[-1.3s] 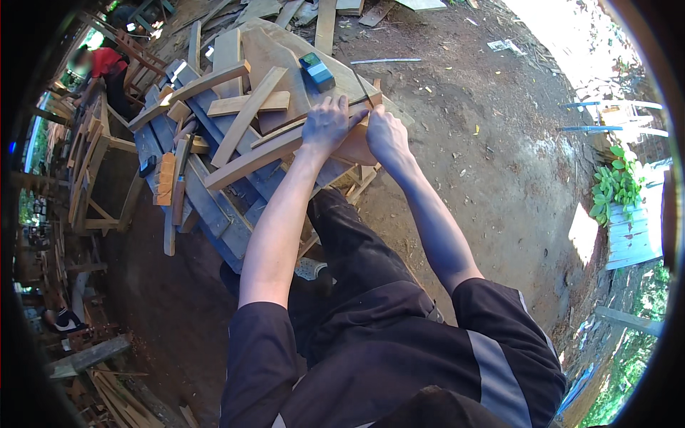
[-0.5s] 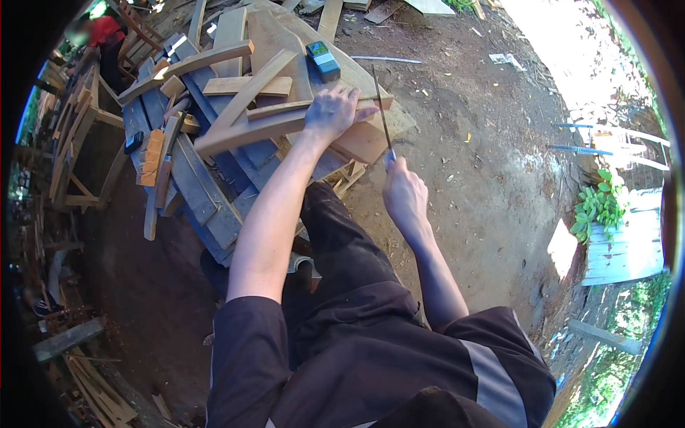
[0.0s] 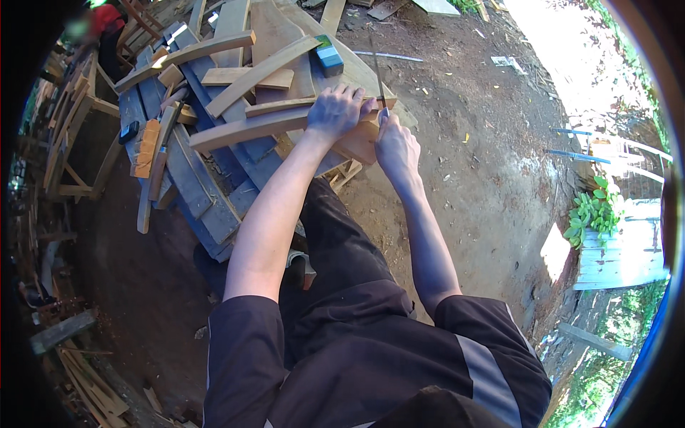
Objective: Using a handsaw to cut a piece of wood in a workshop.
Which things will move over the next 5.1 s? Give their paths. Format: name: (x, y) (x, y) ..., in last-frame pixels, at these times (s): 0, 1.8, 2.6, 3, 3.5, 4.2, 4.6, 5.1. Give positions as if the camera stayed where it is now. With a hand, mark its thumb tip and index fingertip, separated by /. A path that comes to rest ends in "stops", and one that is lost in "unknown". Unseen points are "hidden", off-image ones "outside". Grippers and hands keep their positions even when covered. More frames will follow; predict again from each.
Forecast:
handsaw with blue handle: (380, 86) (384, 113) (376, 86) (371, 124) (379, 119) (373, 104) (361, 72) (380, 129)
thin wooden board: (315, 103) (310, 99) (311, 99) (301, 102) stops
left hand: (374, 101)/(358, 96) (357, 79)/(349, 88) (358, 81)/(350, 89) (346, 76)/(337, 87) stops
right hand: (385, 117)/(390, 129) (391, 149)/(395, 162) (382, 123)/(385, 129) (377, 163)/(380, 175) (392, 164)/(393, 172) (384, 149)/(386, 152) (375, 107)/(374, 111) (393, 172)/(396, 182)

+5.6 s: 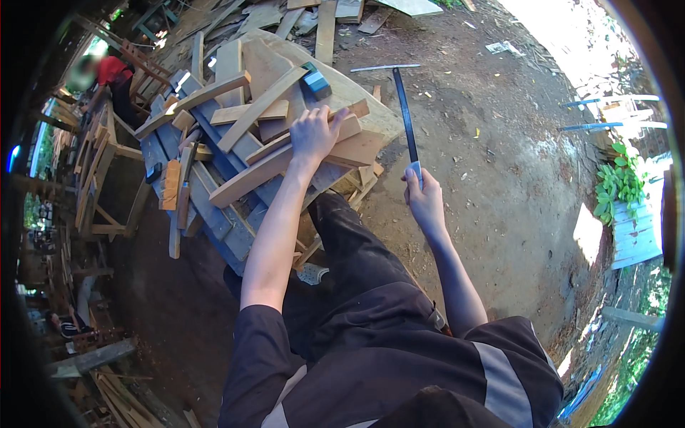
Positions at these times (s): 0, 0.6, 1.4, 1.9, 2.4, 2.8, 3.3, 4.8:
handsaw with blue handle: (408, 125) (397, 107) (410, 92) (399, 94) (372, 124) (365, 118) (364, 114) (375, 107)
thick curved wooden beam: (280, 160) (281, 166) (285, 169) (286, 169) (286, 171) (286, 171) (287, 171) (295, 165)
thin wooden board: (300, 134) (302, 140) (310, 143) (311, 145) (312, 148) (310, 147) (312, 147) (329, 143)
short wide wooden block: (358, 148) (354, 151) (354, 153) (353, 150) (331, 139) stops
left hand: (342, 109)/(325, 118) (339, 152)/(325, 120) (341, 155)/(329, 129) (349, 153)/(331, 131) (353, 153)/(333, 133) (352, 152)/(331, 133) (354, 152)/(333, 133) (374, 151)/(362, 127)
right hand: (408, 171)/(407, 182) (371, 141)/(383, 141) (374, 127)/(385, 129) (370, 131)/(379, 134) (389, 166)/(393, 172) (384, 157)/(391, 165) (380, 156)/(387, 163) (386, 145)/(391, 149)

